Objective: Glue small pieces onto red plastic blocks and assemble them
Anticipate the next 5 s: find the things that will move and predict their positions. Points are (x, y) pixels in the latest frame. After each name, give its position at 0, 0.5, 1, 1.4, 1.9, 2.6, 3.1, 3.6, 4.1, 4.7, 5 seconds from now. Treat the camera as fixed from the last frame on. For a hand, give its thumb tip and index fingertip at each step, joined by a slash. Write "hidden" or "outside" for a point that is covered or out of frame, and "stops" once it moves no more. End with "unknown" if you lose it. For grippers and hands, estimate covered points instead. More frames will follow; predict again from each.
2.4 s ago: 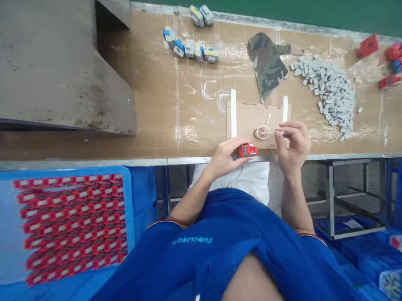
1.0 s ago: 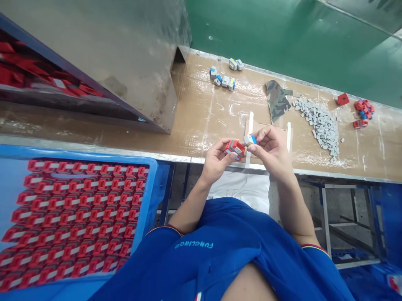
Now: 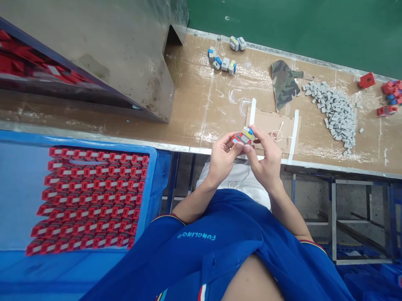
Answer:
red plastic block: (241, 140) (251, 155) (252, 156) (243, 152) (236, 148) (233, 147) (241, 151) (263, 173) (248, 155) (234, 139) (233, 139)
gray, blue and yellow toy head: (248, 134) (260, 141) (262, 142) (259, 143) (250, 141) (246, 141) (253, 145) (277, 163) (259, 145) (241, 131) (239, 131)
left hand: (244, 142)/(244, 134) (253, 166)/(254, 130) (252, 166)/(256, 136) (237, 149)/(251, 134) (228, 137)/(238, 128) (230, 134)/(239, 127) (236, 140)/(245, 136) (260, 169)/(270, 147) (245, 140)/(252, 137) (229, 128)/(239, 122) (228, 129)/(238, 127)
right hand: (245, 145)/(246, 126) (249, 164)/(261, 130) (256, 165)/(271, 136) (239, 160)/(264, 127) (236, 156)/(253, 127) (236, 152)/(247, 128) (235, 160)/(256, 134) (254, 181)/(287, 155) (240, 163)/(263, 134) (229, 142)/(242, 117) (227, 143)/(238, 119)

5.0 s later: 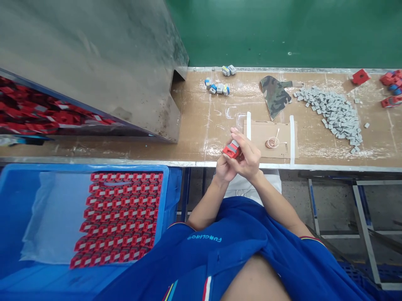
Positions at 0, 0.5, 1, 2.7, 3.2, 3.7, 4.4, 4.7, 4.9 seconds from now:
red plastic block: (231, 150) (230, 152) (236, 154) (241, 25) stops
red plastic block: hidden hidden hidden hidden hidden hidden (212, 152) (234, 140) (244, 136)
left hand: (227, 141)/(236, 139) (227, 141)/(234, 141) (230, 153)/(239, 137) (105, 136)/(120, 145) unknown
right hand: (225, 155)/(230, 133) (224, 155)/(230, 134) (231, 161)/(234, 138) (306, 141)/(304, 136) (307, 143)/(304, 143) stops

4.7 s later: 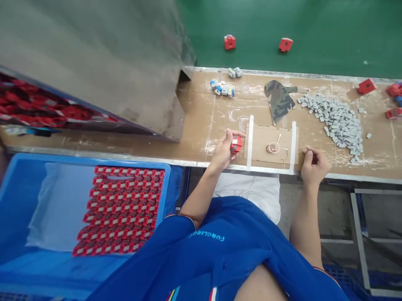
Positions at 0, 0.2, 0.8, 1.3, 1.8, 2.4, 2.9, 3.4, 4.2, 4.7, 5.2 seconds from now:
red plastic block: (236, 145) (246, 141) (256, 151) stops
cotton swab: (280, 150) (280, 150) (280, 150) (281, 146) (286, 149) (271, 156) (274, 154) (279, 148) stops
left hand: (232, 127)/(243, 137) (244, 129)/(252, 134) (261, 153)/(257, 145) (258, 154)/(259, 140) (264, 160)/(260, 147) (265, 162)/(260, 149) (265, 160)/(259, 149) (264, 158)/(259, 148) stops
right hand: (309, 152)/(306, 149) (309, 152)/(305, 149) (281, 154)/(282, 146) (284, 146)/(282, 144) (291, 149)/(291, 151) (272, 157)/(272, 157) (278, 155)/(277, 156) (295, 135)/(294, 128) (306, 108)/(302, 108) (300, 118)/(294, 117) (293, 117)/(288, 121)

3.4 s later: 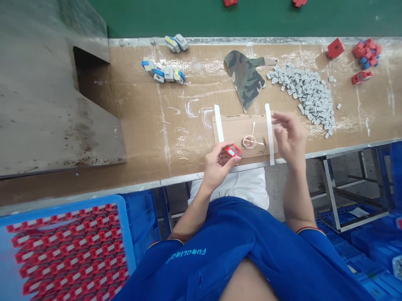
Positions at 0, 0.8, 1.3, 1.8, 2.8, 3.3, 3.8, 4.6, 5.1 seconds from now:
red plastic block: (231, 153) (231, 152) (232, 152) (231, 153) (234, 155) (232, 154) (237, 157) (240, 161) (239, 163)
small gray plastic piece: hidden (265, 97) (265, 97) (261, 103) (233, 167) (235, 163) (243, 170) (243, 173) (242, 175)
left hand: (241, 158)/(233, 145) (239, 159)/(234, 145) (239, 160)/(234, 145) (238, 160)/(234, 145) (241, 165)/(235, 148) (240, 164)/(235, 148) (242, 170)/(241, 149) (243, 175)/(244, 154) (242, 175)/(244, 158)
right hand: (271, 124)/(269, 114) (279, 84)/(275, 85) (274, 98)/(267, 97) (266, 99)/(262, 103) (242, 154)/(239, 157) (240, 158)/(234, 159) (243, 162)/(243, 166) (246, 167)/(247, 171) (244, 169)/(249, 175)

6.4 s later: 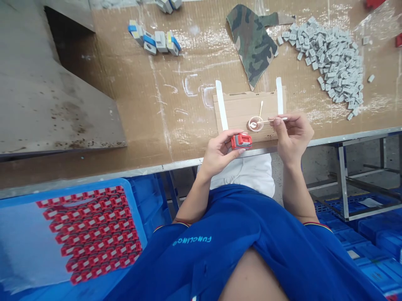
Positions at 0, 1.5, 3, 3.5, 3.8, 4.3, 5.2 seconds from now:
red plastic block: (241, 141) (242, 143) (236, 143) (202, 160) (183, 162) (200, 166) (217, 175)
gray, blue and yellow toy head: (173, 43) (173, 43) (173, 43) (183, 34) (169, 35) (238, 154) (222, 174)
cotton swab: (270, 120) (260, 139) (264, 124) stops
left hand: (246, 153)/(245, 133) (247, 154)/(246, 136) (241, 152)/(237, 135) (209, 169)/(204, 151) (188, 174)/(186, 153) (202, 179)/(208, 153) (215, 184)/(228, 161)
right hand: (275, 118)/(276, 120) (260, 141)/(260, 142) (308, 83)/(304, 83) (184, 52)/(177, 35) (171, 50)/(165, 36) (248, 173)/(228, 123) (229, 180)/(217, 170)

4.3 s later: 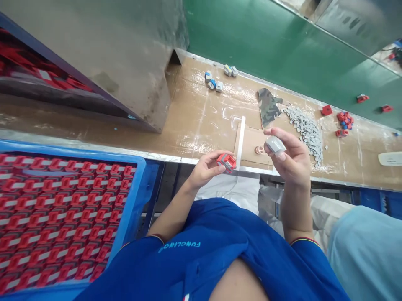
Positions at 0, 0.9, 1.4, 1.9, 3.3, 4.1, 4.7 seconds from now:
red plastic block: (227, 161) (238, 170) (243, 171) (243, 171) (226, 164) (223, 164) (232, 171)
gray, blue and yellow toy head: (274, 146) (246, 168) (251, 165) (251, 162) (236, 157) (233, 157) (241, 162)
left hand: (227, 170)/(233, 156) (240, 172)/(245, 165) (244, 177)/(247, 155) (244, 182)/(248, 156) (223, 153)/(230, 151) (216, 161)/(226, 154) (227, 168)/(230, 158)
right hand: (276, 157)/(270, 134) (246, 175)/(245, 162) (240, 183)/(253, 156) (243, 179)/(254, 157) (222, 171)/(227, 147) (221, 170)/(223, 147) (228, 179)/(239, 153)

